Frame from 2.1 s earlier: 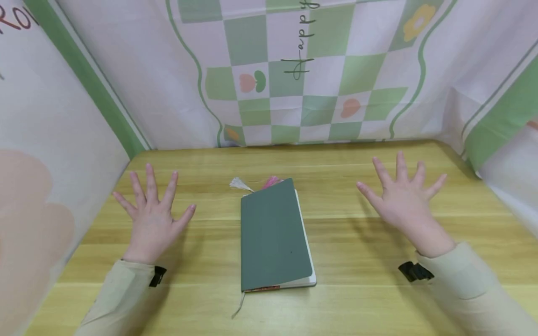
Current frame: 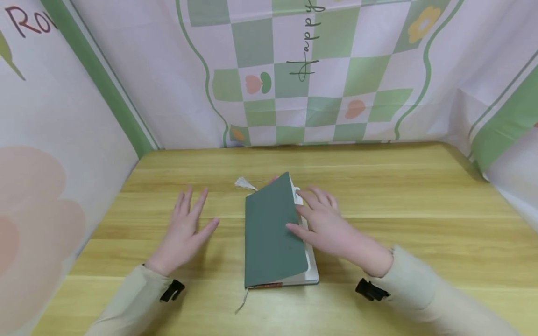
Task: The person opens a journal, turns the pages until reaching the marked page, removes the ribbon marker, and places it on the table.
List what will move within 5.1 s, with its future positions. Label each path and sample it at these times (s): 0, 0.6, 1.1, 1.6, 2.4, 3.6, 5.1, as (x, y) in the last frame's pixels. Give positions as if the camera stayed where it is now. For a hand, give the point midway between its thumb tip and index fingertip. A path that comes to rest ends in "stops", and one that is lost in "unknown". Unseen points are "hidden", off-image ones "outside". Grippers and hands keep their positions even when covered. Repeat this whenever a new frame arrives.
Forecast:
green hardcover journal: (277, 233) (273, 234) (250, 234) stops
left hand: (224, 204) (226, 202) (207, 208) (203, 226) (205, 232) stops
right hand: (302, 219) (261, 236) (249, 270) (249, 278) (288, 217) (292, 208) (249, 235)

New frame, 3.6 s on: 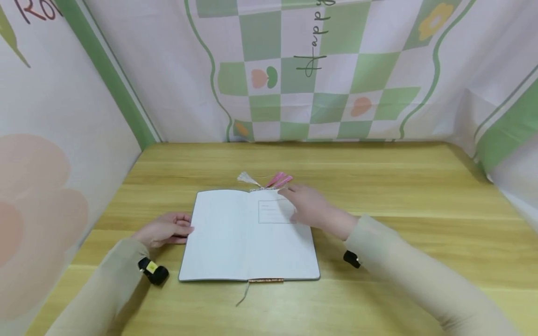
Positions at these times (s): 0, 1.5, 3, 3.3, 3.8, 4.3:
right hand: (296, 205) (253, 231) (288, 208) (293, 203) (292, 210) (293, 216)

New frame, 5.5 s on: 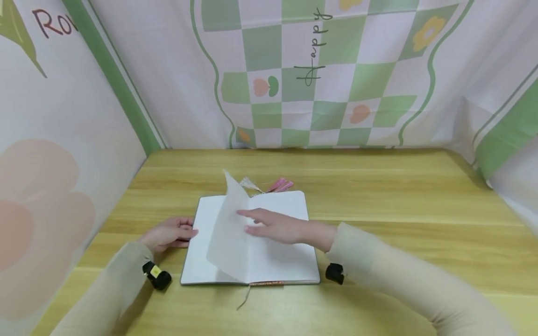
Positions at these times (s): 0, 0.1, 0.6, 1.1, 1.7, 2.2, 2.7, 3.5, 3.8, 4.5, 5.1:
right hand: (253, 220) (248, 232) (245, 259) (246, 261) (275, 230) (293, 212) (302, 207) (300, 214) (302, 217) (295, 209) (259, 223)

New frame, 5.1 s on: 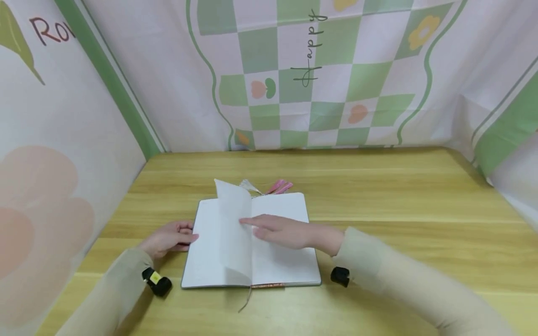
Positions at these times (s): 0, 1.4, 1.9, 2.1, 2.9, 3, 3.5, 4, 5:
right hand: (258, 225) (256, 262) (276, 237) (284, 228) (297, 210) (297, 211) (298, 215) (299, 222) (289, 201)

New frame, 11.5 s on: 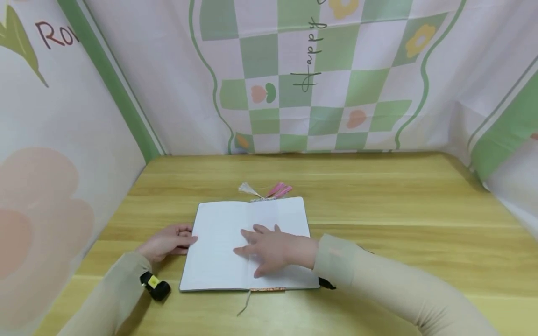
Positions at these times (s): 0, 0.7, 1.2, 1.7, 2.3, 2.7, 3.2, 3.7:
right hand: (256, 263) (282, 238) (293, 216) (294, 213) (295, 218) (295, 223) (296, 235) (281, 225)

